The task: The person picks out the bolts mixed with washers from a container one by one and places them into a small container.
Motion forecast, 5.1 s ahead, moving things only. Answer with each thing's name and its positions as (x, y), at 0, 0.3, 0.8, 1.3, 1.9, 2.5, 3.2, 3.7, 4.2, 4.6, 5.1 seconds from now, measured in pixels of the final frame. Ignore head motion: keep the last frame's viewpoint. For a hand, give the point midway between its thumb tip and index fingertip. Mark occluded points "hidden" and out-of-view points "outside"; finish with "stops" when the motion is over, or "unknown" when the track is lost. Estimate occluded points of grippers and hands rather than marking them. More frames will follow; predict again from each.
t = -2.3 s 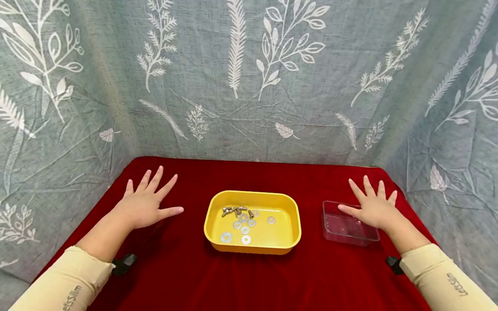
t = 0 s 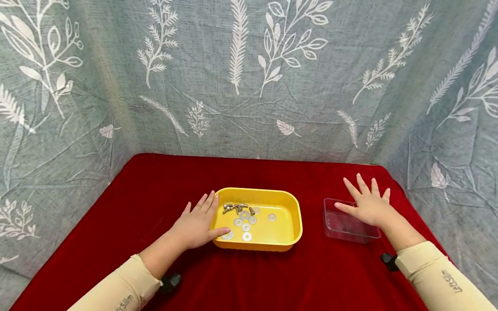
right hand: (327, 190) (325, 189) (312, 178) (278, 171) (247, 183) (237, 199) (240, 208) (244, 212) (243, 214) (242, 214) (241, 210)

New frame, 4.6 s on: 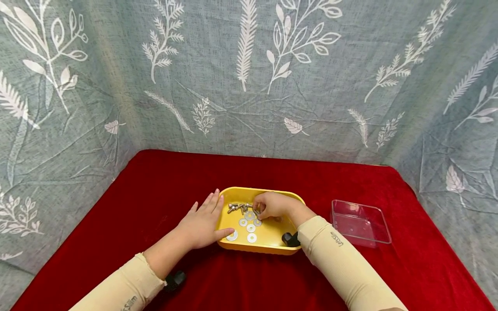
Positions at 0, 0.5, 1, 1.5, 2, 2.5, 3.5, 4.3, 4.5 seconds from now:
small silver bolt: (256, 213) (254, 211) (259, 195) (286, 180) (322, 185) (350, 199) (337, 222) stops
right hand: (247, 214) (246, 210) (251, 197) (276, 181) (311, 188) (338, 201) (335, 199) (288, 183) (272, 184)

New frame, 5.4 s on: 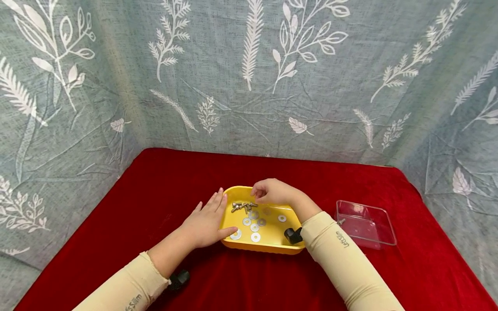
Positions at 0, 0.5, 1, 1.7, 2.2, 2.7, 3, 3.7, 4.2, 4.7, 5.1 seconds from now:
small silver bolt: (254, 205) (254, 205) (252, 207) (250, 207) (248, 207) (248, 206) (246, 203) (256, 193) (283, 183) (318, 180) (345, 187)
right hand: (245, 198) (249, 207) (244, 207) (240, 207) (238, 209) (238, 209) (237, 204) (246, 195) (273, 185) (306, 184) (331, 190)

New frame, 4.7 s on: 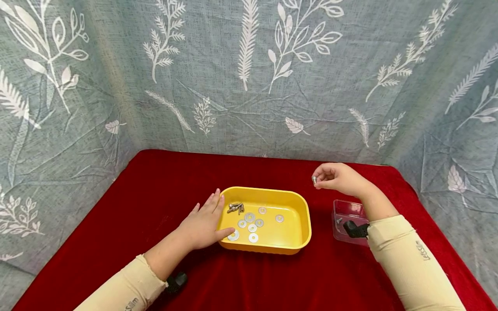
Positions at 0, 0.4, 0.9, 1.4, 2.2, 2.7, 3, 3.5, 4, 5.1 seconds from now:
small silver bolt: (314, 180) (342, 186) (352, 197) (353, 203) (344, 236) stops
right hand: (303, 183) (328, 189) (338, 199) (340, 204) (331, 197) (313, 184) (291, 181) (252, 192) (235, 204) (235, 212)

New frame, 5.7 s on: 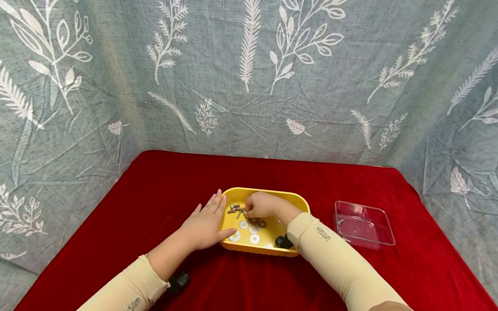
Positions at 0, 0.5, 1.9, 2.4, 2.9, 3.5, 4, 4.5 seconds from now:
small silver bolt: (246, 211) (248, 212) (244, 204) (262, 184) (307, 178) (358, 191) (366, 202) (351, 227)
right hand: (239, 214) (241, 211) (235, 206) (253, 188) (296, 181) (344, 193) (355, 202) (354, 201)

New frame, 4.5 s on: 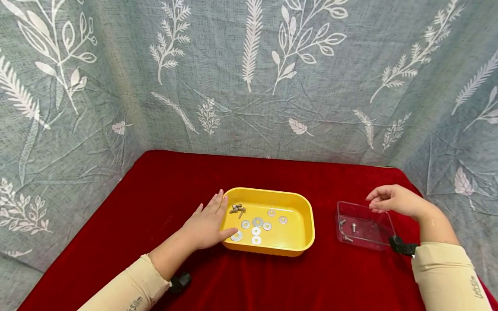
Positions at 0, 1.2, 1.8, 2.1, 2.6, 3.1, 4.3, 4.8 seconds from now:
right hand: (356, 202) (295, 180) (252, 191) (241, 198) (235, 211) (234, 211) (239, 219) (237, 216)

